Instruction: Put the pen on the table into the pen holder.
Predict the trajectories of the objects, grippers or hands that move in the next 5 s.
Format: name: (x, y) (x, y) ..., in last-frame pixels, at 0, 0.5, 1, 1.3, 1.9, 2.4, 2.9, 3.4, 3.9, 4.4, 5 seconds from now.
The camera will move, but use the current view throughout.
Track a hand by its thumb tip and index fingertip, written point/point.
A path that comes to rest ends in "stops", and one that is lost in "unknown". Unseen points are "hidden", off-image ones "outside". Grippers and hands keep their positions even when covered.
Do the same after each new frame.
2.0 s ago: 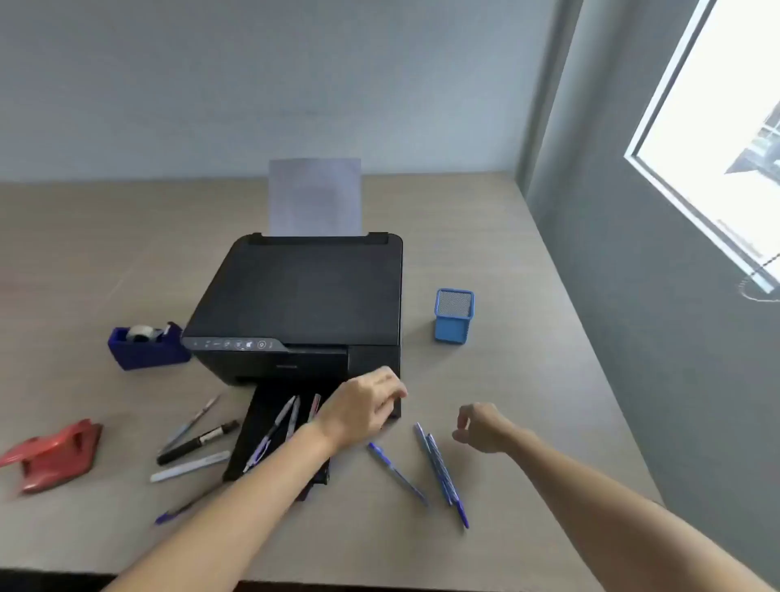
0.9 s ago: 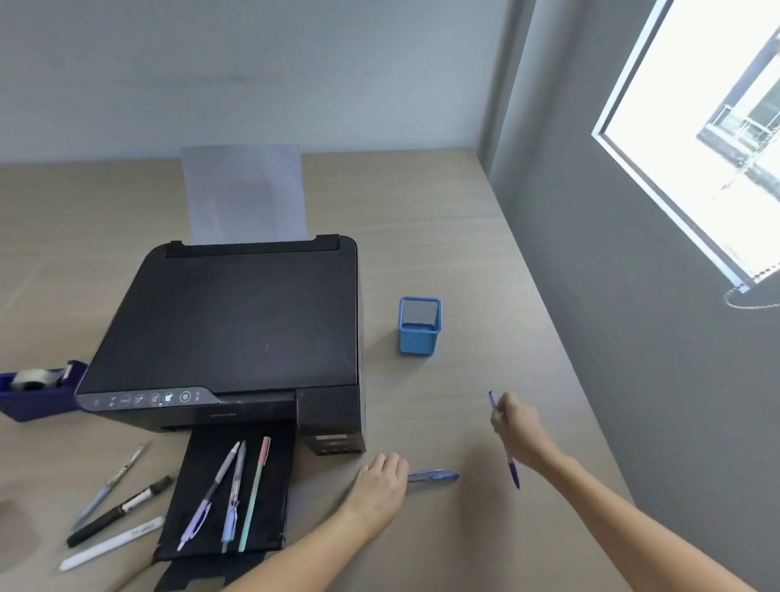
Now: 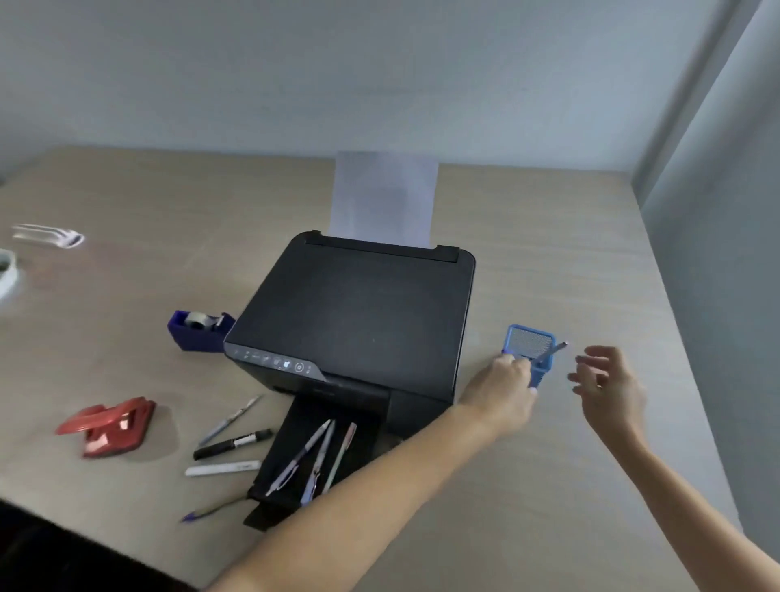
lilac pen: (299, 456) (295, 457) (300, 441) (318, 456) (482, 338) (512, 343) hidden hidden hidden hidden hidden
light blue and white pen: (318, 463) (318, 463) (318, 463) (368, 427) (483, 343) (512, 348) hidden hidden hidden hidden hidden
mint pen with pink cap: (338, 460) (338, 460) (347, 475) (346, 479) (567, 354) (543, 352) hidden hidden hidden hidden hidden
clear pen with pale blue grip: (230, 420) (230, 420) (230, 420) (230, 420) (230, 420) (230, 420) (230, 420) (205, 419) (177, 418) (198, 495) (118, 472)
black marker: (233, 444) (233, 444) (233, 444) (233, 444) (233, 444) (233, 444) (233, 444) (233, 444) (224, 448) (233, 419) (221, 443)
white marker: (223, 468) (223, 468) (223, 468) (223, 468) (223, 468) (223, 468) (223, 468) (223, 468) (223, 468) (223, 468) (225, 439)
tan pen with blue cap: (216, 507) (216, 507) (216, 507) (216, 507) (216, 507) (216, 507) (216, 507) (216, 507) (216, 507) (222, 502) (142, 456)
left hand: (524, 388)/(518, 377) (289, 457)/(285, 446) (295, 452)/(295, 440) (305, 471)/(311, 451) (478, 344)/(485, 346) (505, 336)/(497, 340) (275, 329)/(275, 337) (233, 395)/(229, 400) (176, 421)/(176, 424) (190, 546)/(187, 515) (118, 486)/(112, 500)
right hand: (586, 367)/(583, 354) (384, 503)/(382, 511) (341, 449)/(356, 446) (341, 466)/(346, 473) (571, 350)/(570, 358) (549, 338)/(553, 334) (403, 280)/(402, 273) (194, 401)/(199, 403) (235, 433)/(241, 421) (247, 428)/(249, 423) (237, 444)/(247, 440)

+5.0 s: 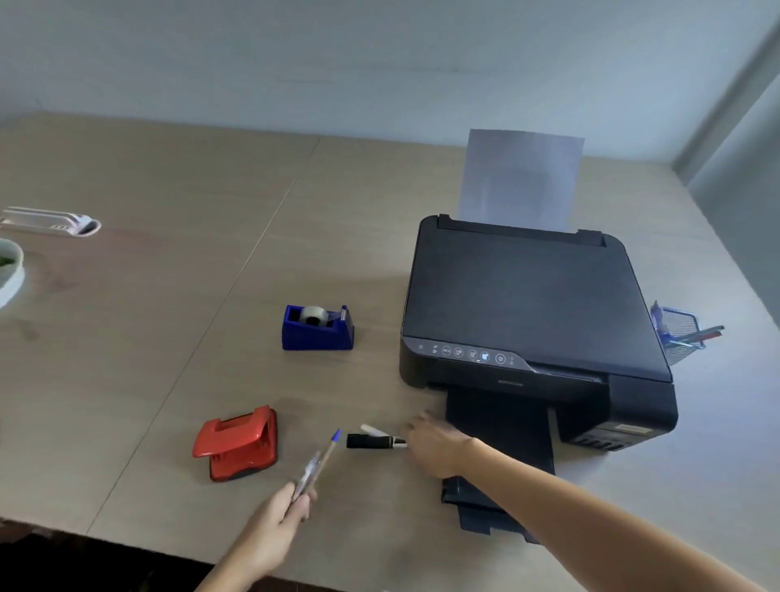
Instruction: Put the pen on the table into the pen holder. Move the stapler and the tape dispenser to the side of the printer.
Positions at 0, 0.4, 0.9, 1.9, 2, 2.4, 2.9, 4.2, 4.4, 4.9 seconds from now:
clear pen with pale blue grip: (301, 483) (482, 328) (704, 318) hidden hidden hidden hidden hidden hidden hidden
black marker: (385, 442) (597, 317) (771, 330) (743, 329) stops
white marker: (390, 437) (579, 325) (749, 337) hidden hidden hidden hidden hidden hidden hidden
tan pen with blue cap: (321, 464) (505, 315) (707, 322) hidden hidden hidden hidden hidden hidden hidden
red hole-punch-style stapler: (239, 442) (239, 442) (239, 442) (239, 442) (239, 442) (239, 442) (253, 440) (490, 439) (700, 485) (721, 474)
blue tape dispenser: (318, 328) (318, 328) (318, 328) (318, 328) (318, 328) (318, 328) (321, 326) (568, 267) outside outside
left hand: (303, 499)/(312, 515) (488, 355)/(507, 352) (694, 328)/(706, 329) (722, 277)/(710, 286) (684, 274)/(675, 272) (369, 345)/(367, 340) (253, 456)/(251, 418) (527, 454)/(499, 422) (759, 512)/(706, 470) (747, 495)/(721, 461)
right hand: (413, 441)/(412, 437) (594, 355)/(609, 372) (760, 355)/(765, 364) (743, 261)/(728, 263) (701, 251)/(684, 252) (436, 272)/(430, 276) (337, 355)/(360, 319) (646, 253)/(650, 254) outside outside

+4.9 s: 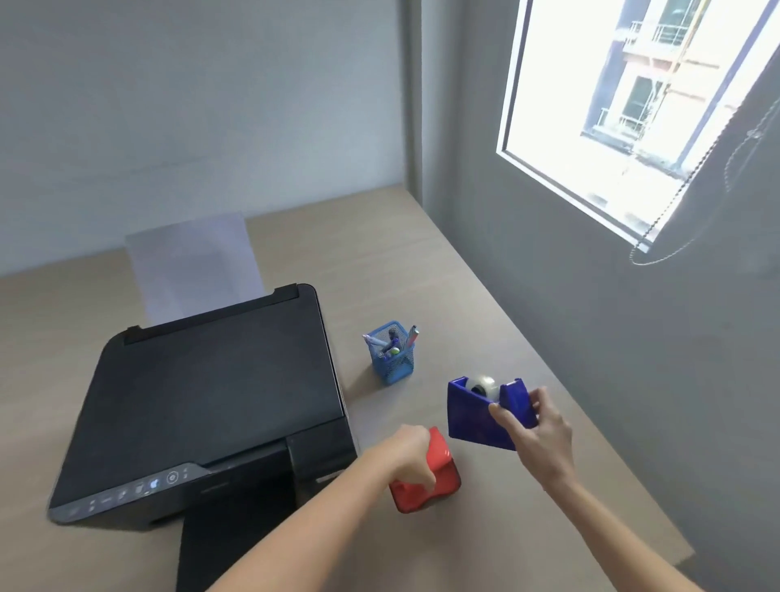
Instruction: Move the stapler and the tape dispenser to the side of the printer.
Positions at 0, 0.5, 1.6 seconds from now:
red hole-punch-style stapler: (423, 471) (400, 445) (384, 404)
blue tape dispenser: (490, 413) (448, 399) (429, 388)
left hand: (431, 487)/(419, 459) (414, 458)/(400, 424) (403, 404)/(386, 377)
right hand: (494, 408)/(518, 414) (441, 420)/(470, 409) (426, 414)/(443, 394)

